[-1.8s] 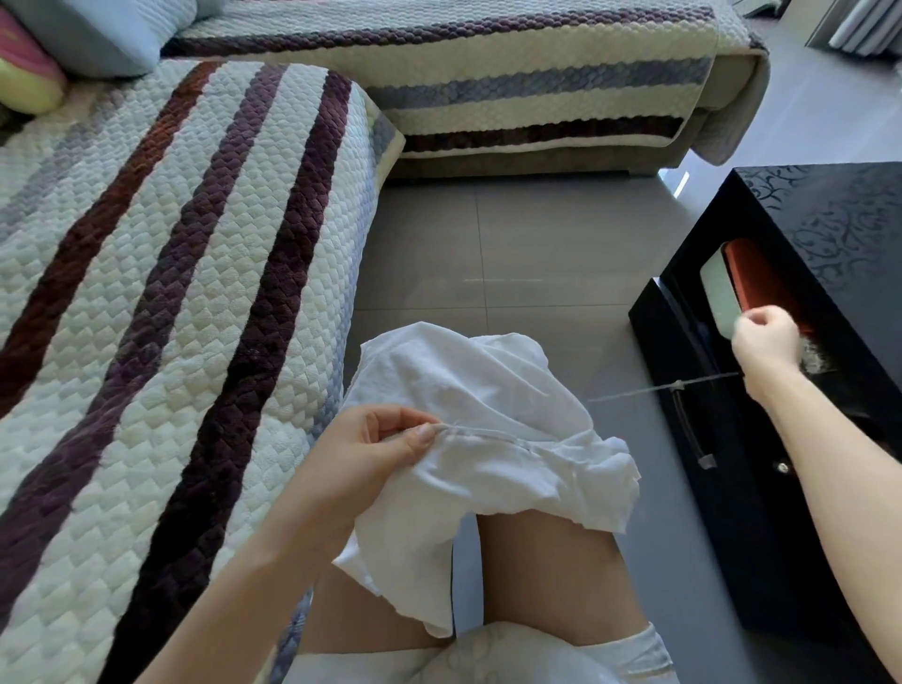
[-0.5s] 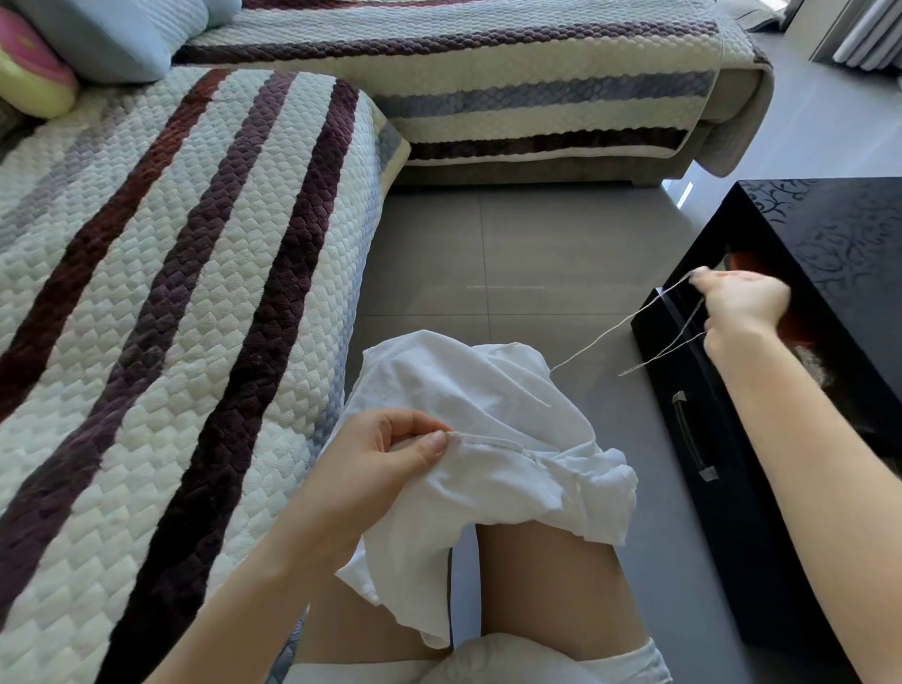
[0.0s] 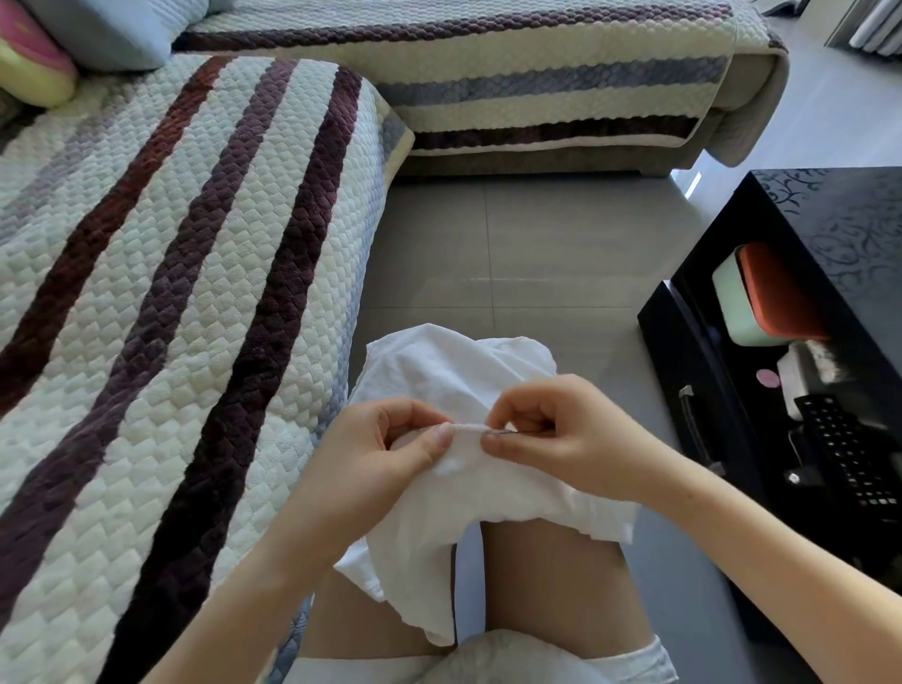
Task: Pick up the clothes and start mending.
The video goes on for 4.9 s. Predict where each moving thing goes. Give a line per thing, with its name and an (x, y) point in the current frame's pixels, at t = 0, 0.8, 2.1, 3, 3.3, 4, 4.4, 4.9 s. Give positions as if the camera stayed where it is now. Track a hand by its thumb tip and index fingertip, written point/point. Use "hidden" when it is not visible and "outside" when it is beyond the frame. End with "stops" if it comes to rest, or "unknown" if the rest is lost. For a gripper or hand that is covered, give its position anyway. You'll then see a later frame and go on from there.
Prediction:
white garment: (469, 454) (460, 454) (458, 458) (461, 470) (467, 483) (476, 456) stops
sewing needle with white thread: (499, 432) (486, 433) (492, 432) (485, 422) (491, 425) (790, 289) (553, 422) outside
left hand: (462, 426)/(466, 433) (449, 424)/(454, 427) (466, 426)/(470, 436) (493, 427)/(496, 432) (504, 429)/(502, 436) (436, 432)/(456, 440) (437, 427)/(457, 442) (422, 419)/(440, 429)
right hand: (478, 436)/(496, 449) (509, 441)/(507, 452) (506, 431)/(502, 452) (506, 428)/(474, 406) (498, 419)/(488, 423) (788, 303)/(783, 309) (536, 431)/(532, 418) (890, 70)/(895, 143)

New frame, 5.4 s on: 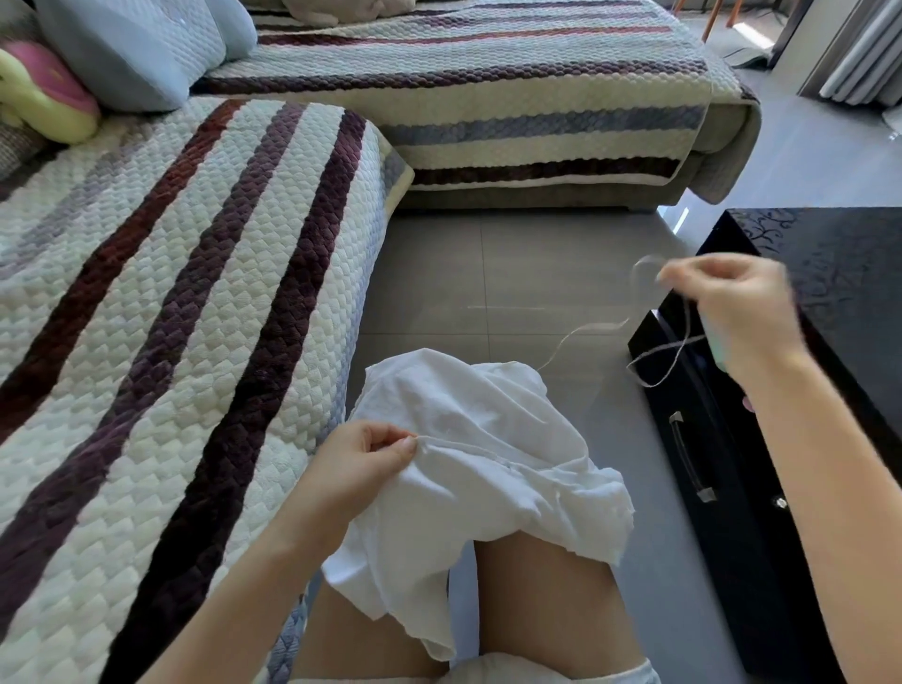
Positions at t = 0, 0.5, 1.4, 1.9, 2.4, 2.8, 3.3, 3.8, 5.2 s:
sewing needle with white thread: (660, 274) (505, 448) (481, 441) (477, 445) (481, 448) (479, 453) (485, 452) (492, 448) (600, 342)
left hand: (417, 441)/(430, 450) (460, 435)/(467, 449) (450, 435)/(456, 442) (450, 437)/(456, 444) (452, 438)/(458, 443) (455, 444)/(461, 450) (465, 443)/(468, 455) (464, 443)/(468, 453) (448, 437)/(454, 450)
right hand: (663, 272)/(659, 277) (471, 441)/(483, 457) (510, 457)/(507, 472) (504, 460)/(504, 473) (507, 459)/(507, 476) (501, 458)/(503, 477) (504, 459)/(503, 480) (498, 461)/(510, 470) (595, 344)/(578, 360)

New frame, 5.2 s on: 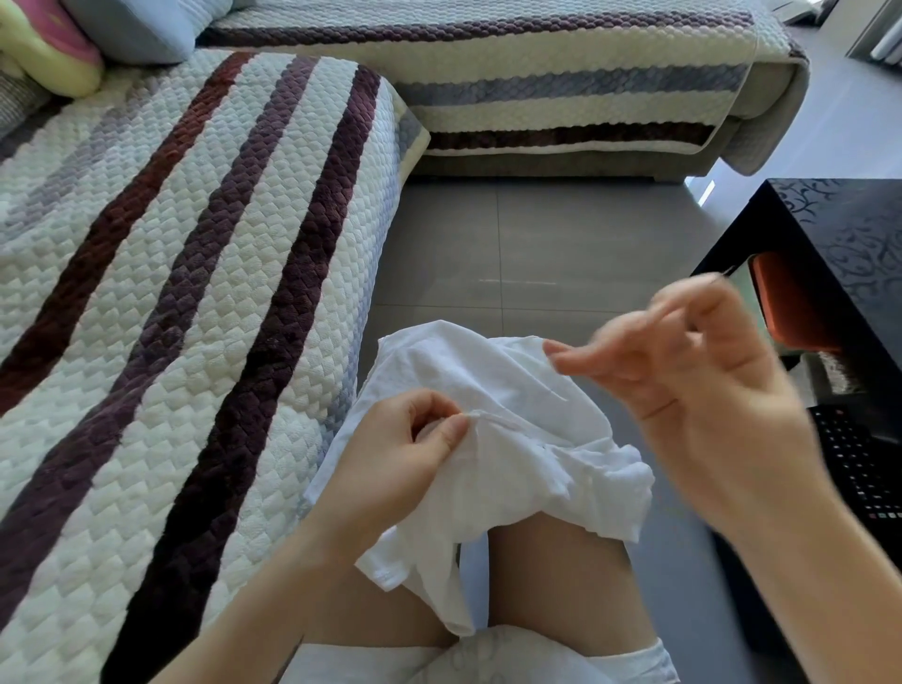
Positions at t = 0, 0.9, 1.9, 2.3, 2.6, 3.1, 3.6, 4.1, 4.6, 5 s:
sewing needle with white thread: (651, 316) (534, 426) (617, 308) (525, 426) (529, 432) (497, 422) stops
left hand: (467, 414)/(473, 428) (455, 414)/(471, 415) (451, 401)/(471, 410) (463, 420)/(473, 434) (475, 419)/(482, 438) (469, 413)/(476, 423) (468, 412)/(477, 422) (471, 413)/(477, 422) stops
right hand: (645, 318)/(623, 335) (522, 432)/(516, 424) (620, 326)/(629, 248) (503, 425)/(519, 447) (506, 423)/(506, 414) (523, 436)/(525, 451) (524, 437)/(523, 452) (525, 436)/(524, 451) (522, 432)/(520, 451) (513, 428)/(509, 441)

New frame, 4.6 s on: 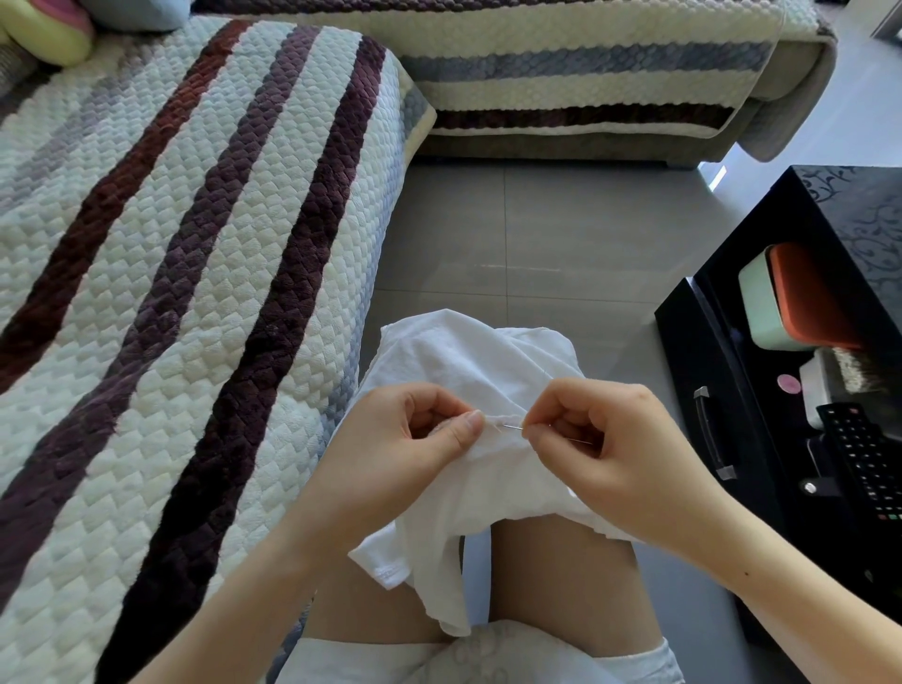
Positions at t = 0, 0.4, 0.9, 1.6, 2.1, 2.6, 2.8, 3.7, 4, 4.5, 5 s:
white garment: (479, 451) (480, 454) (480, 471) (491, 467) (493, 451) (497, 449) (496, 450) (496, 450) (500, 458) (488, 456) (487, 454)
sewing needle with white thread: (510, 426) (513, 425) (509, 428) (513, 410) (770, 243) (578, 396) (557, 403) (718, 529) (551, 441) (541, 407) (525, 425)
left hand: (483, 414)/(487, 429) (487, 415)/(491, 433) (502, 431)/(521, 444) (520, 407)/(529, 417) (443, 404)/(459, 409) (450, 405)/(468, 414) (450, 405)/(468, 414) (475, 405)/(502, 413) (518, 419)/(526, 437) (491, 420)/(497, 433) (488, 417)/(492, 425)
right hand: (536, 435)/(534, 455) (527, 431)/(523, 444) (513, 437)/(513, 448) (522, 411)/(507, 411) (750, 278)/(761, 272) (542, 413)/(539, 388) (539, 412)/(551, 422) (694, 538)/(733, 529) (519, 440)/(519, 431) (555, 430)/(564, 441) (553, 445)/(557, 468)

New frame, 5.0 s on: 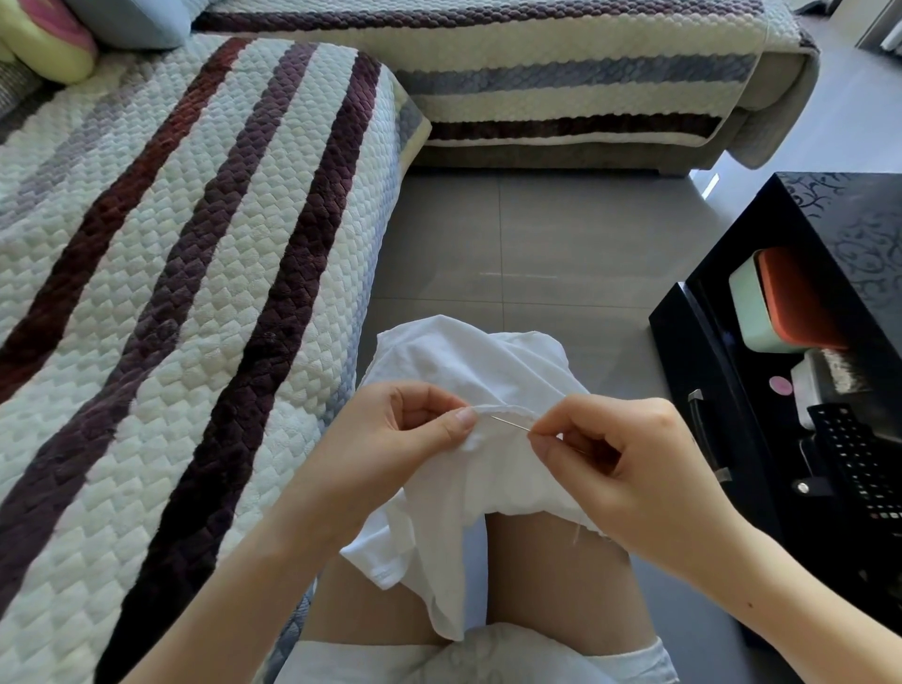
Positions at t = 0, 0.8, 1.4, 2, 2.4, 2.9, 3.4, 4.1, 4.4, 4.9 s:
white garment: (476, 451) (479, 461) (477, 458) (474, 466) (481, 465) (483, 470) (485, 446) stops
sewing needle with white thread: (513, 423) (504, 431) (515, 425) (511, 427) (500, 416) (504, 413) (671, 261) (505, 403) (537, 359) (815, 178)
left hand: (477, 416)/(481, 424) (487, 429)/(494, 433) (486, 421)/(492, 432) (502, 426)/(513, 440) (518, 421)/(523, 435) (520, 422)/(531, 426) (468, 417)/(480, 426) (438, 415)/(453, 419) (444, 414)/(462, 400) (432, 412)/(445, 417)
right hand: (540, 442)/(544, 464) (534, 442)/(533, 464) (526, 437)/(532, 458) (518, 445)/(514, 450) (520, 422)/(520, 427) (520, 402)/(515, 403) (666, 267)/(659, 300) (494, 410)/(485, 413) (530, 357)/(538, 391) (802, 151)/(804, 190)

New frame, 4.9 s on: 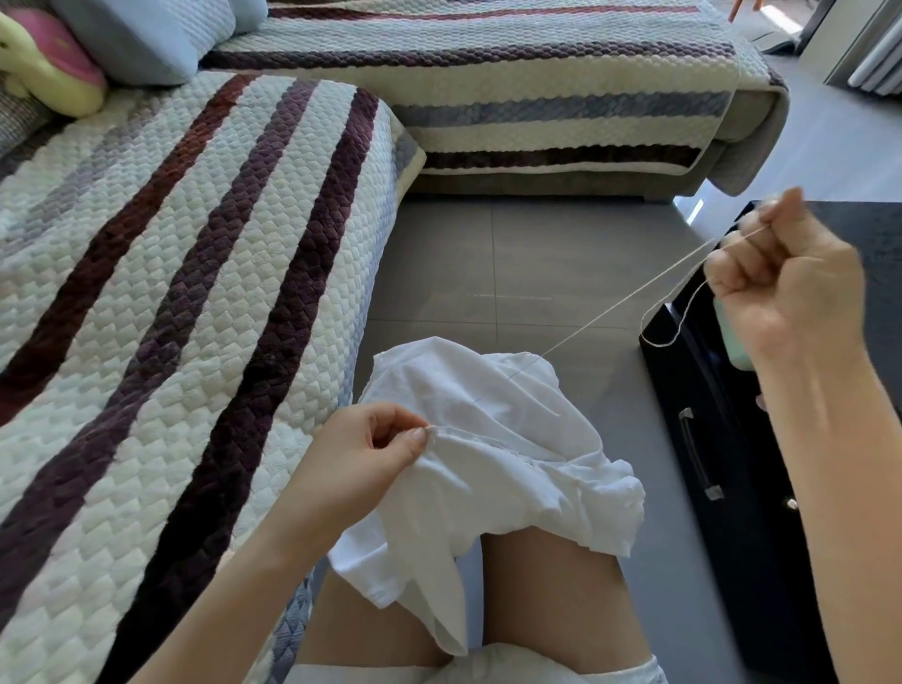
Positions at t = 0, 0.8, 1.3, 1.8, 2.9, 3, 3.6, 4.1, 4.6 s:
white garment: (476, 460) (470, 465) (465, 466) (463, 466) (464, 470) (463, 470) (462, 474) (468, 480) (474, 482)
sewing needle with white thread: (775, 212) (513, 445) (488, 442) (488, 442) (493, 444) (494, 444) (491, 442) (484, 432) (496, 429)
left hand: (429, 429)/(442, 434) (460, 436)/(466, 447) (460, 428)/(469, 440) (456, 430)/(468, 438) (470, 437)/(474, 452) (470, 435)/(473, 451) (487, 431)/(497, 453) (487, 437)/(499, 446) (498, 429)/(508, 440)
right hand: (763, 188)/(765, 222) (486, 443)/(499, 452) (513, 453)/(517, 474) (513, 454)/(516, 472) (510, 450)/(509, 475) (514, 452)/(511, 475) (504, 454)/(499, 462) (499, 443)/(503, 451) (506, 416)/(496, 429)

